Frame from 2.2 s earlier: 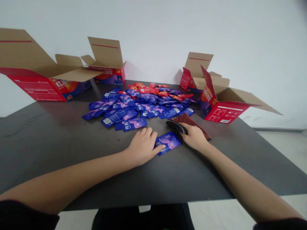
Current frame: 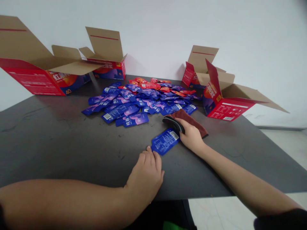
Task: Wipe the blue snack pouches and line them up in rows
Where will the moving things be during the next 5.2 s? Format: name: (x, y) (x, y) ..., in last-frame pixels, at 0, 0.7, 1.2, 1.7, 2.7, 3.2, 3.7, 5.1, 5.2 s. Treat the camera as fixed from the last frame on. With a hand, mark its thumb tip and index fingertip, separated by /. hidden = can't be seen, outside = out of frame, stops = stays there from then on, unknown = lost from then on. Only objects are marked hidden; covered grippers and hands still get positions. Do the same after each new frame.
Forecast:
reddish-brown cleaning cloth: (183, 120) (173, 130) (170, 136) (181, 124) (180, 125) (173, 130) (176, 128) (170, 134) (173, 129)
blue snack pouch: (165, 141) (159, 148) (161, 144) (163, 139) (162, 140) (161, 141) (161, 143) (161, 146) (161, 146)
left hand: (160, 169)/(156, 153) (165, 179)/(154, 152) (167, 177)/(156, 153) (168, 176)/(158, 147) (167, 176)/(156, 148) (167, 176)/(156, 151) (167, 175)/(156, 149) (164, 171)/(156, 150) (164, 171)/(156, 149)
right hand: (182, 129)/(174, 119) (171, 149)/(160, 137) (170, 150)/(158, 139) (175, 143)/(167, 130) (175, 143)/(166, 129) (172, 149)/(160, 135) (174, 143)/(163, 131) (172, 147)/(160, 136) (172, 145)/(161, 134)

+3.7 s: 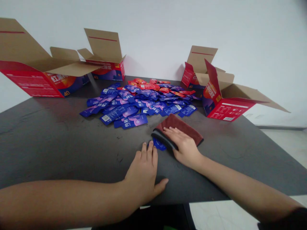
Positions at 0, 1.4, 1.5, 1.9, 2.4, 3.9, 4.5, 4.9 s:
reddish-brown cleaning cloth: (176, 128) (170, 135) (173, 130) (182, 124) (169, 136) (177, 131) (194, 110) (187, 116)
blue snack pouch: (160, 144) (160, 148) (160, 148) (164, 140) hidden (160, 148) (178, 112) hidden
left hand: (166, 178)/(156, 150) (164, 173)/(156, 151) (164, 174)/(156, 150) (164, 173)/(157, 148) (162, 172)/(157, 153) (163, 173)/(157, 148) (180, 125)/(175, 113) (139, 133)/(136, 121)
right hand: (174, 144)/(162, 132) (172, 149)/(159, 137) (172, 147)/(161, 135) (173, 141)/(165, 129) (170, 151)/(156, 140) (177, 145)/(163, 135) (197, 117)/(192, 111) (192, 123)/(186, 117)

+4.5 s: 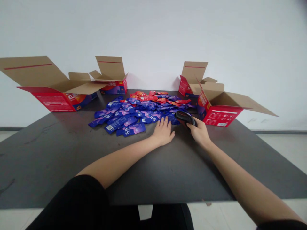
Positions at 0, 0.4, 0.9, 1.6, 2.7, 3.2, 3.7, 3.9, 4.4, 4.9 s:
reddish-brown cleaning cloth: (186, 118) (180, 124) (181, 128) (180, 128) (165, 143) (174, 131) (166, 138) (171, 136) (174, 131) (173, 135)
blue snack pouch: (133, 130) (135, 132) (173, 143) (164, 146) hidden (158, 145) (157, 149) (156, 150) (159, 144) (157, 149)
left hand: (175, 132)/(170, 121) (138, 141)/(136, 130) (174, 153)/(174, 146) (158, 166)/(157, 147) (162, 176)/(157, 159) (166, 182)/(156, 153) (164, 176)/(156, 154) (160, 171)/(156, 153) stops
right hand: (188, 124)/(185, 119) (184, 130)/(179, 124) (180, 137)/(172, 132) (177, 139)/(169, 133) (164, 157)/(154, 149) (169, 148)/(160, 138) (167, 152)/(156, 144) (169, 148)/(160, 139) stops

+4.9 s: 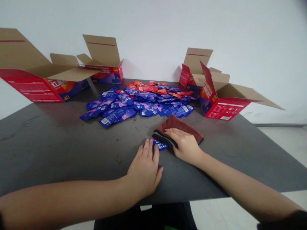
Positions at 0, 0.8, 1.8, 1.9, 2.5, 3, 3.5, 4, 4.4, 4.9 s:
reddish-brown cleaning cloth: (177, 128) (173, 128) (169, 133) (179, 124) (166, 137) (178, 125) (168, 136) (179, 124) (179, 124) (167, 136)
left hand: (162, 167)/(158, 146) (161, 167)/(156, 149) (160, 168)/(156, 151) (160, 167)/(156, 148) (161, 167)/(156, 152) (160, 166)/(155, 147) (160, 168)/(154, 151) (160, 167)/(155, 148) (160, 166)/(155, 147) (160, 167)/(155, 150)
right hand: (173, 142)/(164, 133) (170, 146)/(159, 135) (169, 149)/(157, 139) (174, 142)/(164, 130) (167, 151)/(154, 141) (171, 143)/(162, 131) (168, 150)/(156, 141) (171, 142)/(163, 130) (171, 142)/(163, 129) (167, 149)/(154, 139)

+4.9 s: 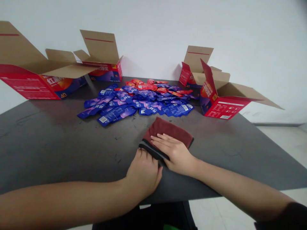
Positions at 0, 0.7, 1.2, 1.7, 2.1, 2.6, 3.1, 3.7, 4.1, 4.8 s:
reddish-brown cleaning cloth: (166, 135) (167, 136) (173, 125) (173, 130) (167, 135) (177, 122) (172, 129) (182, 121) (182, 118) (184, 118)
blue snack pouch: hidden hidden (160, 142) (158, 149) (159, 145) (161, 140) (158, 148) (164, 139) stops
left hand: (159, 166)/(154, 149) (158, 165)/(155, 150) (159, 165)/(154, 147) (157, 165)/(154, 149) (158, 165)/(153, 150) (159, 165)/(154, 146) (159, 165)/(154, 148) (161, 164)/(155, 148) (160, 143)/(157, 133) (155, 157)/(156, 142)
right hand: (166, 148)/(154, 138) (166, 151)/(153, 139) (169, 143)/(158, 132) (169, 145)/(157, 134) (167, 149)/(154, 138) (171, 140)/(161, 129) (169, 144)/(157, 133) (177, 132)/(169, 124) (182, 124)/(176, 120) (179, 126)/(178, 123)

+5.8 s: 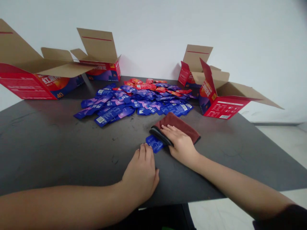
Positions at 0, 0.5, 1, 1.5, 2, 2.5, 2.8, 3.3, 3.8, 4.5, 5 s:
reddish-brown cleaning cloth: (174, 127) (167, 133) (177, 124) (170, 130) (166, 133) (171, 128) (166, 134) (174, 125) (174, 127) (176, 126) (169, 130)
right hand: (169, 144)/(158, 132) (166, 148)/(153, 137) (171, 139)/(163, 129) (166, 146)/(155, 136) (165, 149)/(152, 140) (168, 144)/(157, 134) (164, 151)/(151, 141) (169, 141)/(158, 132) (168, 143)/(157, 133) (171, 142)/(159, 132) (170, 143)/(157, 136)

